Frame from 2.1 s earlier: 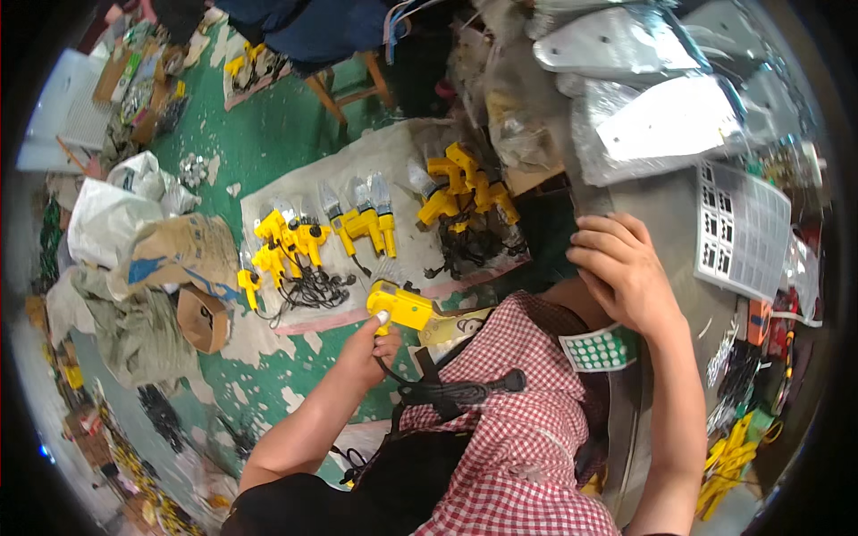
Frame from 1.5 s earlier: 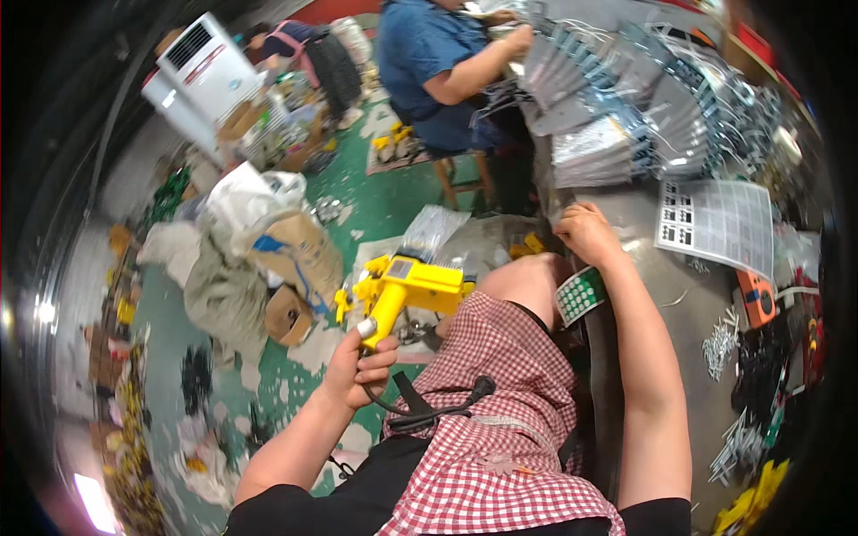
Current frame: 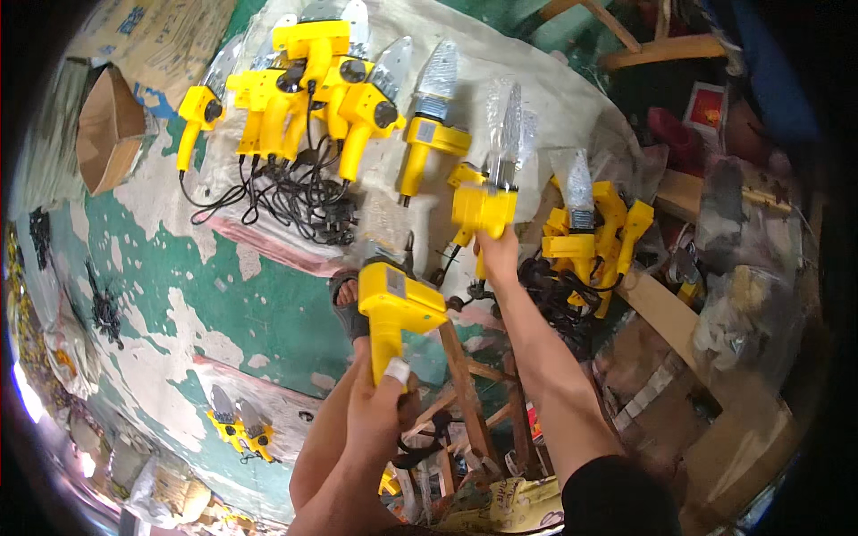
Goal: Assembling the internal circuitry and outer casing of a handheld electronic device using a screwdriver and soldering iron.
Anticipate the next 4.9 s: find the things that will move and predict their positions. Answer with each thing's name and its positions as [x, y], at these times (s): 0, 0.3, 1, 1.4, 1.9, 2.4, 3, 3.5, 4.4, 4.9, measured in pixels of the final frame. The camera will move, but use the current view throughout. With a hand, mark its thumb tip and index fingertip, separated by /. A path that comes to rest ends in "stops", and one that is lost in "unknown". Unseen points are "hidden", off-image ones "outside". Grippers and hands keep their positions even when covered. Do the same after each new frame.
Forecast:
yellow pipe welder with bubble-wrapped plate: [397, 300] [412, 276] [421, 268] [408, 265] [408, 264] [411, 267] [382, 277] [402, 268] [378, 154] [376, 152]
yellow pipe welder with bubble-wrapped plate: [484, 208] [495, 308] [519, 213] [514, 213] [514, 213] [514, 213] [514, 213] [514, 213] [514, 213] [468, 194]
yellow pipe welder with bubble-wrapped plate: [465, 177] [465, 177] [465, 177] [486, 183] [475, 291] [512, 187] [502, 181] [501, 177] [499, 170] [512, 229]
yellow pipe welder with bubble-wrapped plate: [433, 137] [433, 137] [433, 137] [433, 137] [433, 137] [433, 137] [443, 132] [539, 287] [426, 167] [426, 167]
left hand: [398, 362]/[399, 362] [419, 354]/[412, 348] [427, 345]/[421, 339] [415, 344]/[411, 340] [421, 348]/[407, 333] [426, 349]/[414, 338] [406, 359]/[398, 345] [409, 346]/[399, 328] [355, 219]/[354, 208] [483, 246]/[475, 247]
right hand: [475, 229]/[481, 225] [481, 297]/[487, 278] [509, 229]/[508, 234] [459, 213]/[472, 219] [455, 283]/[464, 258] [493, 218]/[495, 216] [414, 156]/[412, 162] [453, 268]/[470, 240] [478, 216]/[494, 209] [507, 276]/[505, 274]

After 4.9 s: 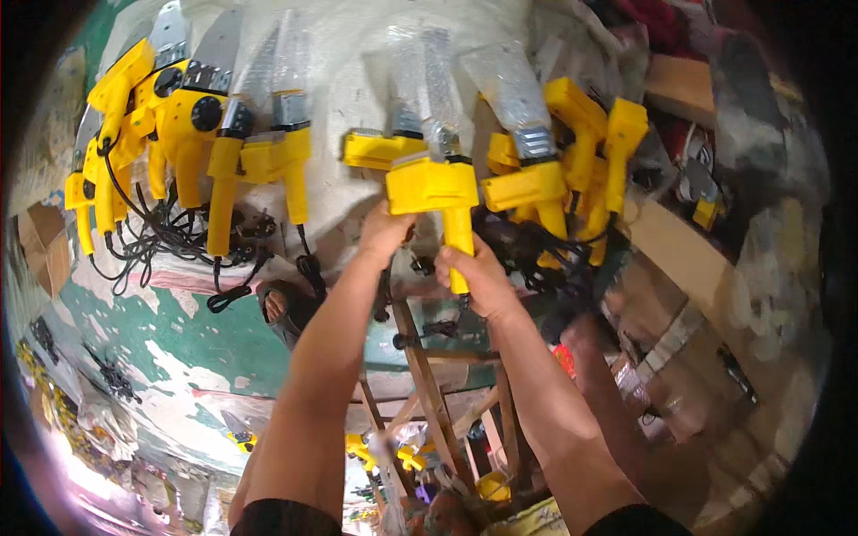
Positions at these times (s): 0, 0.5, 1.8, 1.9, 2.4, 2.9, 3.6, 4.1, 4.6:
yellow pipe welder with bubble-wrapped plate: [383, 150] outside outside outside outside outside outside outside outside
yellow pipe welder with bubble-wrapped plate: [437, 185] outside outside stops
left hand: [416, 210]/[410, 212] outside/[364, 515] outside outside outside outside outside outside outside
right hand: [441, 251]/[442, 246] outside outside outside outside outside outside outside outside

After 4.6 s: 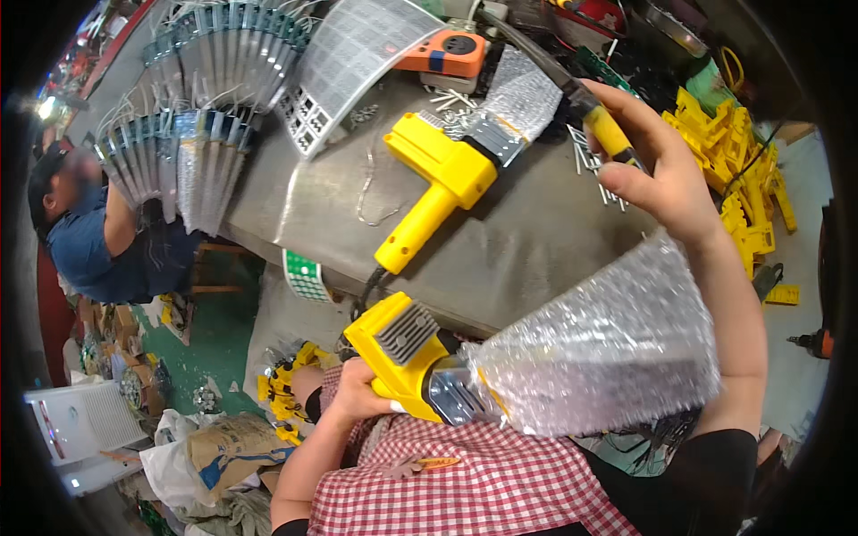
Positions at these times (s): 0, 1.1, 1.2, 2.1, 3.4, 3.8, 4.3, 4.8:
yellow pipe welder with bubble-wrapped plate: [409, 359] [521, 364] [558, 372] [579, 285] [593, 286] [621, 267] [634, 180] [634, 180]
yellow pipe welder with bubble-wrapped plate: [448, 162] [448, 162] [448, 162] [448, 162] [440, 159] [418, 168] [501, 245] [543, 275]
yellow-handled needle-nose pliers: [587, 107] [585, 312] [616, 310] [609, 317] [647, 243] [704, 243] [599, 263] [628, 273]
left hand: [416, 404]/[409, 366] [567, 474]/[637, 442] [469, 396]/[526, 350] [466, 312]/[473, 257] [454, 275]/[440, 216] [399, 276]/[379, 238] [546, 384]/[517, 303] [482, 261]/[519, 193]
right hand: [599, 179]/[579, 87] [578, 383]/[558, 300] [607, 384]/[579, 311] [665, 327]/[658, 277] [640, 271]/[649, 228] [692, 254]/[709, 221] [540, 340]/[564, 253] [610, 305]/[627, 248]

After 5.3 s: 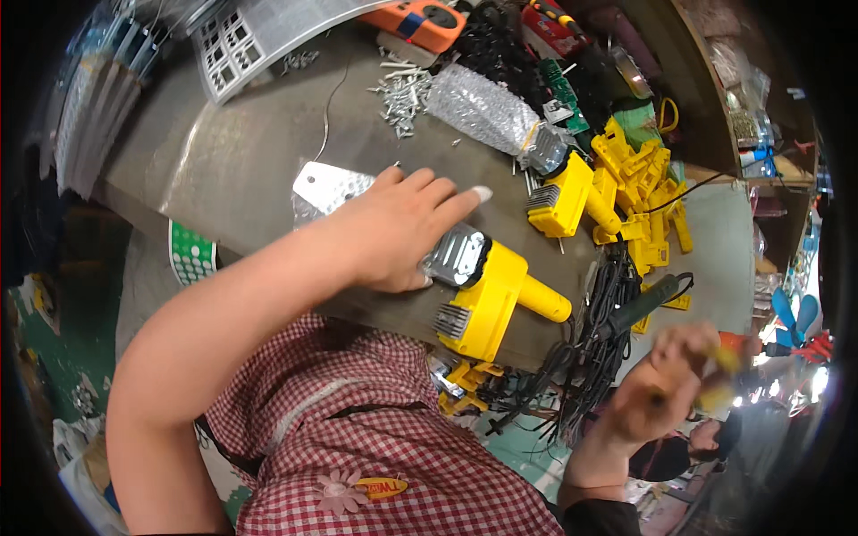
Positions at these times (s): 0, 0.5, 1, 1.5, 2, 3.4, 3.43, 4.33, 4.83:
yellow pipe welder with bubble-wrapped plate: [567, 193] [567, 193] [567, 193] [567, 193] [545, 211] [174, 303] [174, 303] hidden hidden
yellow pipe welder with bubble-wrapped plate: [488, 292] [480, 298] [446, 317] [441, 307] [419, 322] [163, 325] [163, 325] hidden hidden
yellow-handled needle-nose pliers: [717, 368] [568, 314] [671, 275] [666, 243] hidden hidden hidden [644, 249] [644, 249]
bubble-wrapped heating plate with wires: hidden hidden hidden hidden hidden hidden hidden [112, 90] [306, 193]
left hand: [422, 276]/[470, 197] [416, 270]/[451, 218] [421, 291]/[425, 267] [406, 322]/[430, 276] [515, 355]/[512, 339] [210, 343]/[208, 340] [202, 345]/[205, 338] [124, 137]/[90, 80] [357, 268]/[408, 187]
right hand: [578, 355]/[616, 315] [557, 329]/[583, 266] [651, 276]/[674, 272] [650, 239]/[675, 230] [591, 272]/[590, 240] [199, 359]/[203, 351] [196, 362]/[199, 351] [534, 140]/[537, 132] [483, 147]/[479, 132]

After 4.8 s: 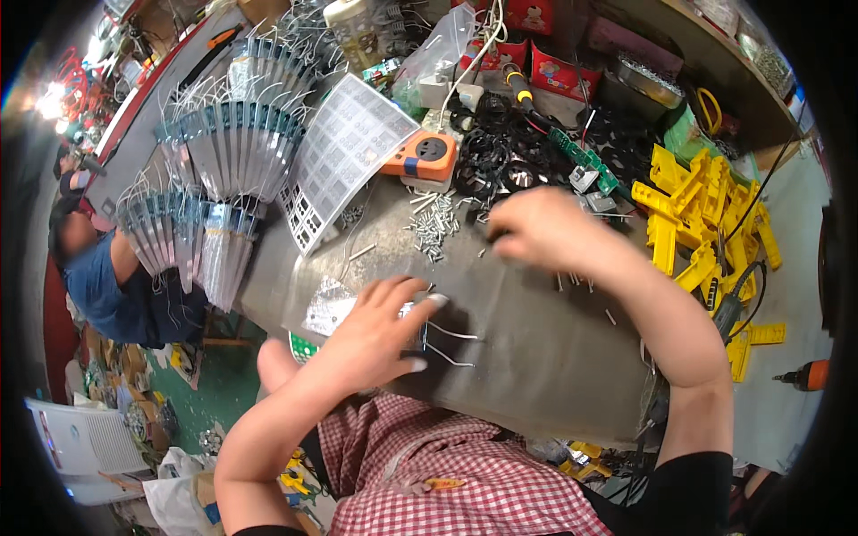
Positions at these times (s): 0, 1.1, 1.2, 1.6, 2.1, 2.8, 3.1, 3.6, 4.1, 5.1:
bubble-wrapped heating plate with wires: [362, 316] [357, 321] [356, 318] [338, 315] [361, 333] [395, 343] stops
black plastic spacer ring: [491, 228] [481, 326] [477, 330] [420, 332] [443, 350] [445, 352] [447, 353] [447, 353] hidden hidden
yellow plastic casing with handle: [700, 264] [700, 264] [700, 264] [700, 264] [710, 266] [502, 294] [389, 264] [402, 276] [396, 285] [430, 320]
left hand: [413, 361]/[438, 300] [444, 357]/[457, 319] [450, 346]/[460, 319] [411, 357]/[427, 304] [433, 374]/[450, 336] [472, 302]/[487, 270] [386, 286]/[396, 253] [422, 306]/[427, 268] [427, 322]/[465, 286] [451, 380]/[463, 296]
right hand: [499, 249]/[497, 235] [494, 342]/[513, 294] [492, 339]/[512, 296] [411, 337]/[487, 281] [649, 286]/[670, 260] [571, 301]/[578, 258] [604, 280]/[606, 268] [498, 301]/[489, 278] [485, 327]/[478, 303] [512, 379]/[499, 331]

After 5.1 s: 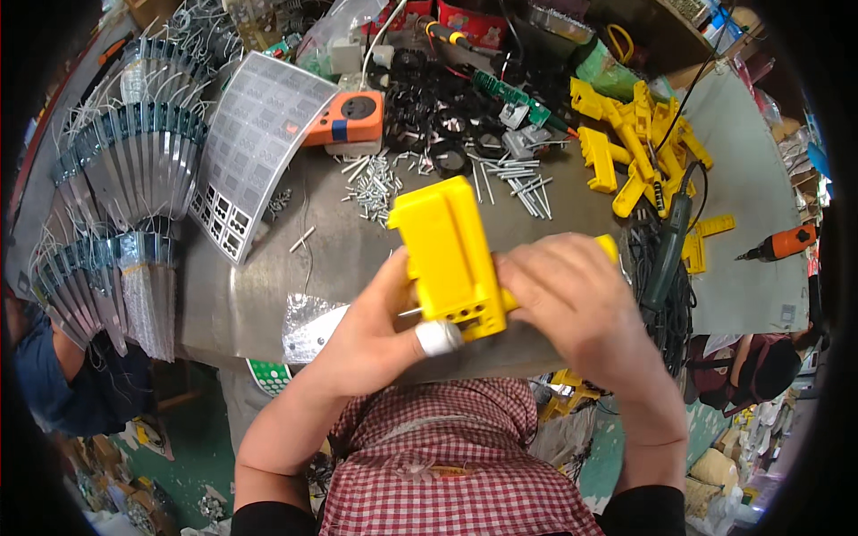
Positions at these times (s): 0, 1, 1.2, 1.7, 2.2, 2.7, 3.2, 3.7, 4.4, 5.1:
bubble-wrapped heating plate with wires: [322, 330] [321, 334] [329, 327] [335, 328] [329, 328] [326, 328] [329, 328] [340, 332] [331, 311] [328, 311]
black plastic spacer ring: hidden [414, 332] [420, 332] [429, 349] [419, 352] [417, 353] [423, 350] [439, 339] [432, 325] [428, 324]
yellow plastic casing with handle: [459, 264] [480, 285] [493, 288] [507, 311] [501, 306] [499, 307] [498, 304] [486, 308] [496, 309] [497, 308]
dark green electric screwdriver: [666, 255] [666, 255] [670, 238] [639, 273] [622, 306] [622, 309] [614, 307] [612, 304] [620, 333] [618, 342]
left hand: [467, 340]/[440, 249] [429, 347]/[416, 290] [436, 348]/[427, 290] [444, 365]/[440, 310] [439, 365]/[433, 314] [436, 366]/[431, 315] [437, 367]/[435, 310] [447, 371]/[441, 312] [437, 349]/[435, 302] [434, 348]/[429, 303]
right hand: [530, 315]/[506, 267] [571, 274]/[587, 235] [653, 271]/[686, 250] [661, 267]/[652, 238] [671, 296]/[648, 263] [670, 299]/[646, 268] [662, 297]/[640, 268] [663, 294]/[646, 261] [670, 323]/[650, 283] [668, 335]/[651, 299]

